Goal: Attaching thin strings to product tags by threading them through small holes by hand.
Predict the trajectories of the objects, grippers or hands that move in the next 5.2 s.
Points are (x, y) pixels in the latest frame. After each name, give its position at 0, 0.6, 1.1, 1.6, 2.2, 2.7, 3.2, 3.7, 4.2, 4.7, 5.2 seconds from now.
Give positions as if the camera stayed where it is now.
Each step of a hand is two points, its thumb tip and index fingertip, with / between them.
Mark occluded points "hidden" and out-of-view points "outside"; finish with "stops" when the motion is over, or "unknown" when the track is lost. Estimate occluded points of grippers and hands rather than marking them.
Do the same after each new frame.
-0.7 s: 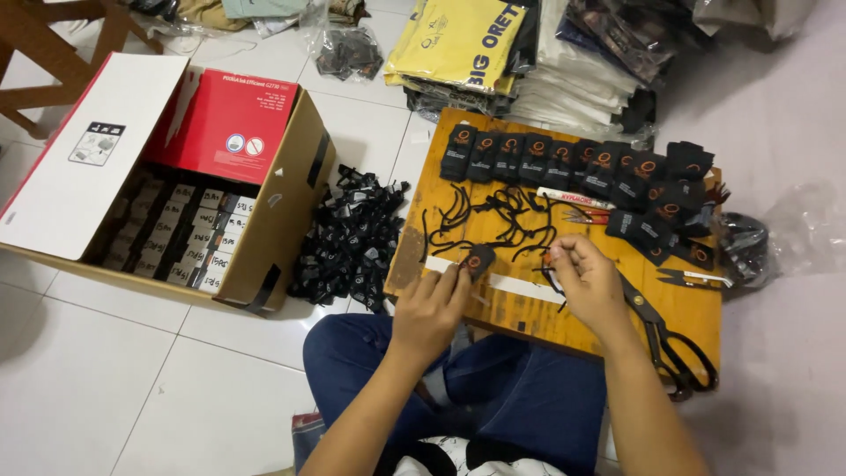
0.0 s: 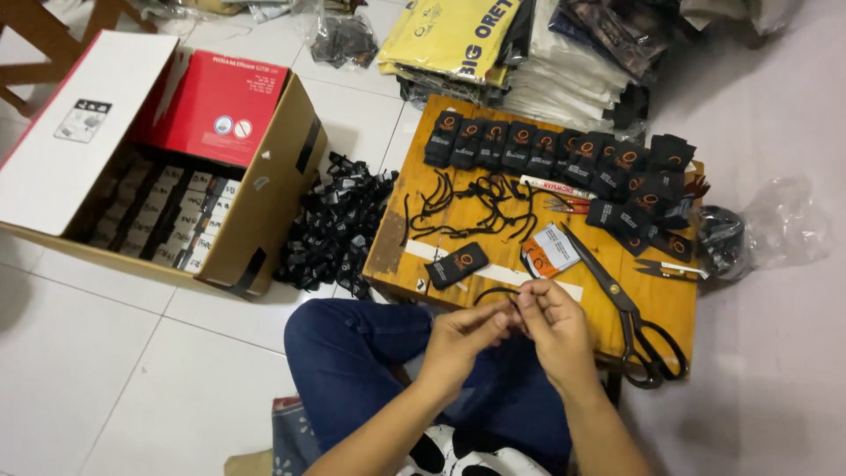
short black string: (496, 291) (489, 365) (472, 371) (445, 348) (444, 346) (451, 353) (437, 347) (455, 362) (457, 364) (492, 289) (495, 294)
short black string: (506, 292) (490, 371) (474, 377) (445, 350) (477, 359) (476, 359) (515, 366) (484, 356) (491, 346) (505, 345) (482, 358)
left hand: (501, 320)/(509, 307) (482, 383)/(491, 373) (456, 373)/(468, 356) (438, 347)/(444, 331) (446, 347)/(447, 334) (459, 361)/(458, 347) (447, 350)/(450, 329) (462, 366)/(479, 369) (466, 367)/(471, 373) (477, 314)/(487, 291) (475, 366)/(475, 358)
right hand: (523, 300)/(518, 294) (492, 378)/(493, 373) (475, 389)/(477, 383) (488, 371)/(478, 344) (486, 361)/(510, 318) (477, 374)/(488, 342) (493, 372)/(499, 359) (479, 368)/(476, 355) (485, 360)/(480, 337) (513, 348)/(519, 318) (491, 373)/(507, 334)

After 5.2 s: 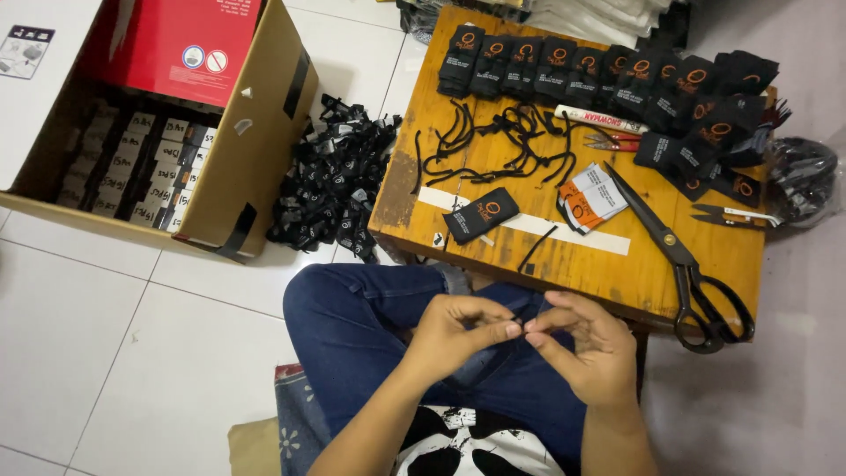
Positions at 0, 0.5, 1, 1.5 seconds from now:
short black string: (521, 324) (523, 326) (520, 326) (513, 340)
left hand: (513, 334)/(512, 324) (516, 338)/(522, 333) (510, 344)/(519, 341) (502, 350)/(511, 351)
right hand: (531, 341)/(551, 294) (531, 334)/(541, 309) (525, 329)/(518, 313) (521, 339)/(516, 332)

